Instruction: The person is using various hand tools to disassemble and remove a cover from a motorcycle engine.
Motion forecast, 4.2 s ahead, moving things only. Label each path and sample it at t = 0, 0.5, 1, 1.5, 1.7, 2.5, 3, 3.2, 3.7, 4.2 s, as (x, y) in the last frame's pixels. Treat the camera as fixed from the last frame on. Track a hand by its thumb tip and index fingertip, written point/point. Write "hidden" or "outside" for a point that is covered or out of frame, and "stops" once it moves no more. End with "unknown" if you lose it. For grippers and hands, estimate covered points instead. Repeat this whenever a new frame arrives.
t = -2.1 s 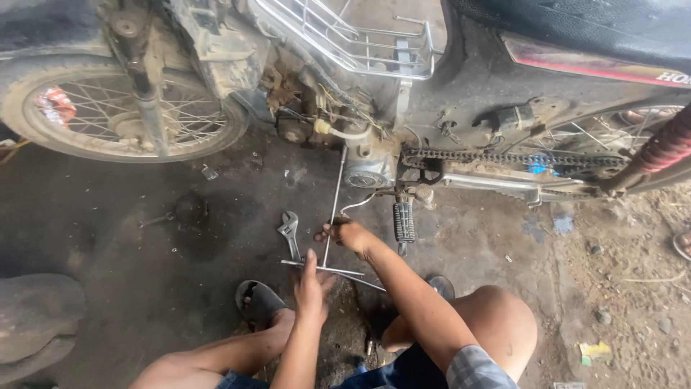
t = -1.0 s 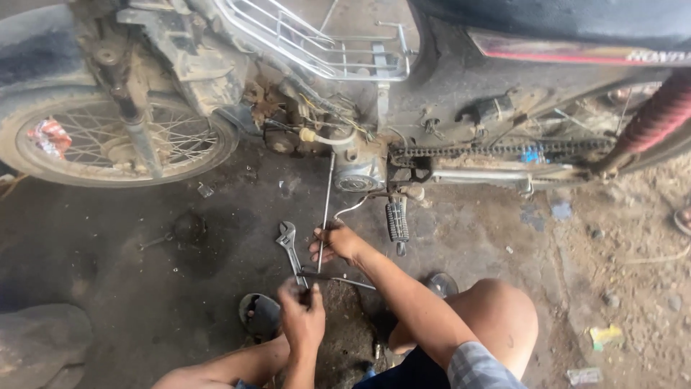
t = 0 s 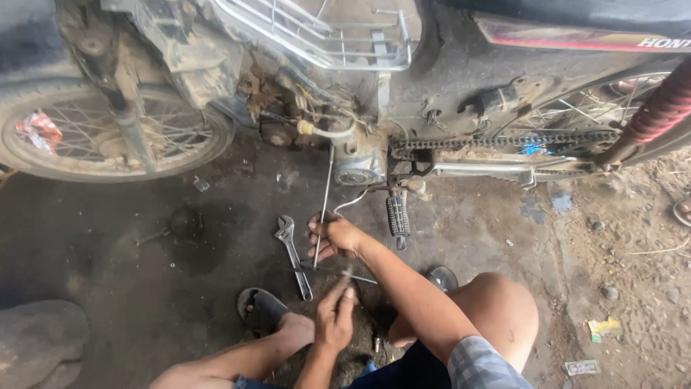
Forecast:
left hand: (342, 289)/(346, 274) (315, 285)/(305, 267) (350, 305)/(352, 288) (336, 282)/(321, 268) (332, 281)/(323, 269) (333, 281)/(314, 266) (331, 280)/(313, 268) (330, 281)/(314, 269) (342, 281)/(315, 272) (334, 282)/(310, 270)
right hand: (312, 226)/(312, 226) (310, 221)/(312, 221) (318, 219)/(320, 220) (321, 217)/(322, 218) (323, 215)/(324, 218) (326, 213)/(316, 212) stops

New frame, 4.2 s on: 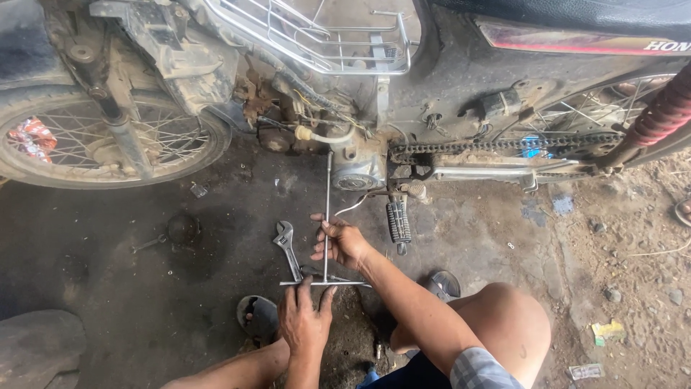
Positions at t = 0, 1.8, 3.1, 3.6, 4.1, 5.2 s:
T-handle socket wrench: (327, 224) (326, 221) (333, 245) (358, 297) (377, 267) (351, 266)
engine cover bolt: hidden hidden (324, 164) (313, 245) (340, 236) (340, 236)
left hand: (335, 290)/(310, 279) (330, 302)/(314, 287) (334, 153)/(318, 148) (310, 246)/(301, 241) (334, 243)/(337, 250) (312, 218)/(312, 223)
right hand: (324, 224)/(311, 217) (316, 236)/(315, 233) (324, 247)/(322, 243) (334, 316)/(349, 310) (357, 276)/(362, 273) (360, 302)/(365, 293)

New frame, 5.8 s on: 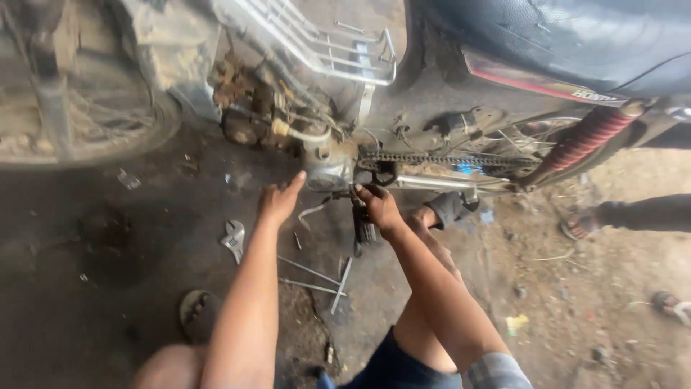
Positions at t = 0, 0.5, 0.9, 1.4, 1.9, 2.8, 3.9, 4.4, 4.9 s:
left hand: (303, 174)/(287, 188) (326, 139)/(312, 162) (321, 148)/(313, 166) (318, 149)/(320, 161) (317, 148)/(318, 163) (313, 152)/(315, 166) (308, 157)/(318, 167) (310, 149)/(318, 158) (311, 151)/(315, 160)
right hand: (352, 185)/(360, 188) (338, 158)/(353, 174) (339, 167)/(354, 179) (333, 158)/(356, 176) (333, 151)/(352, 173) (329, 154)/(352, 175) (331, 160)/(357, 178) (331, 155)/(362, 174) (335, 149)/(364, 172)

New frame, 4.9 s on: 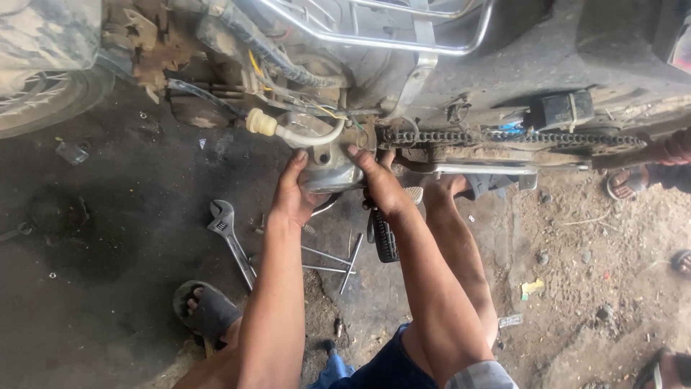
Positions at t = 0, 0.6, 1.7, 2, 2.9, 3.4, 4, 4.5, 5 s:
left hand: (310, 143)/(317, 143) (312, 139)/(325, 139) (315, 172)/(317, 168) (334, 211)/(324, 209) (337, 203)/(319, 197) (341, 207)/(325, 191) (305, 141)/(312, 138) (307, 143)/(317, 143) (292, 179)/(307, 182)

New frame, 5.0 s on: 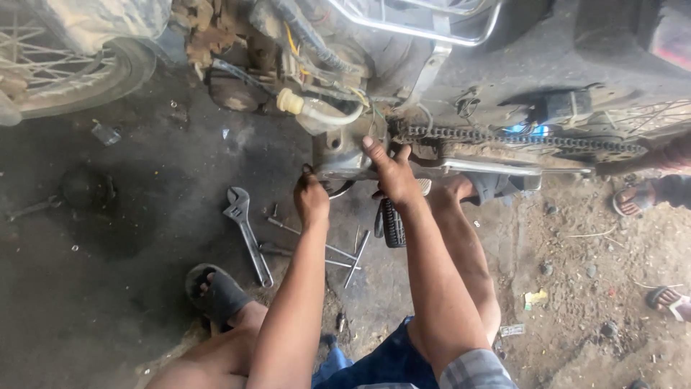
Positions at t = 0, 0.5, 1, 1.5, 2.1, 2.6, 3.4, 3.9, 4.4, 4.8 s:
long dark-handled screwdriver: (292, 254) (292, 254) (292, 254) (292, 254) (292, 254) (296, 260) (312, 246) (337, 242) (345, 227) (351, 230)
left hand: (303, 167)/(316, 173) (316, 177)/(313, 171) (235, 208)/(232, 207) outside (258, 330)/(259, 335) (275, 274)/(269, 262) (301, 291)/(298, 293) (333, 272)/(338, 285) (364, 250)/(357, 263) (368, 246)/(361, 255)
right hand: (361, 135)/(390, 146) (372, 136)/(404, 148) (370, 153)/(371, 133) (349, 262)/(353, 259) (330, 264)/(327, 257) (341, 269)/(341, 259) (382, 252)/(407, 218) (381, 243)/(403, 216) (387, 239)/(401, 214) (388, 233)/(399, 213)

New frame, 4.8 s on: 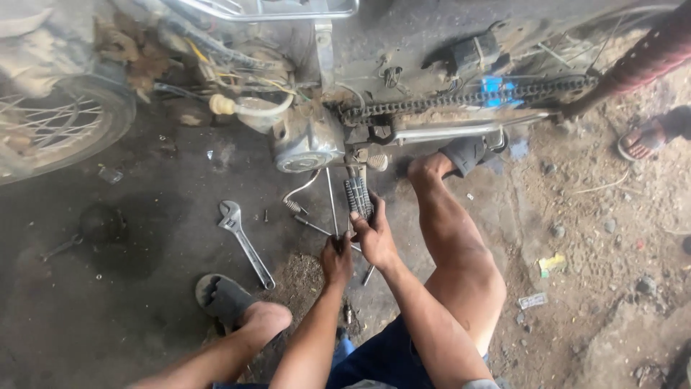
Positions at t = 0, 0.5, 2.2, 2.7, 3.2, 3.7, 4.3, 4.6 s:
left hand: (350, 231)/(348, 242) (272, 240)/(260, 245) unknown
right hand: (351, 210)/(365, 191) (355, 222)/(365, 210) (344, 225)/(371, 192) (344, 220)/(370, 186) (657, 134)/outside (346, 122)/(360, 125) (324, 137)/(352, 140) (335, 132)/(361, 138)

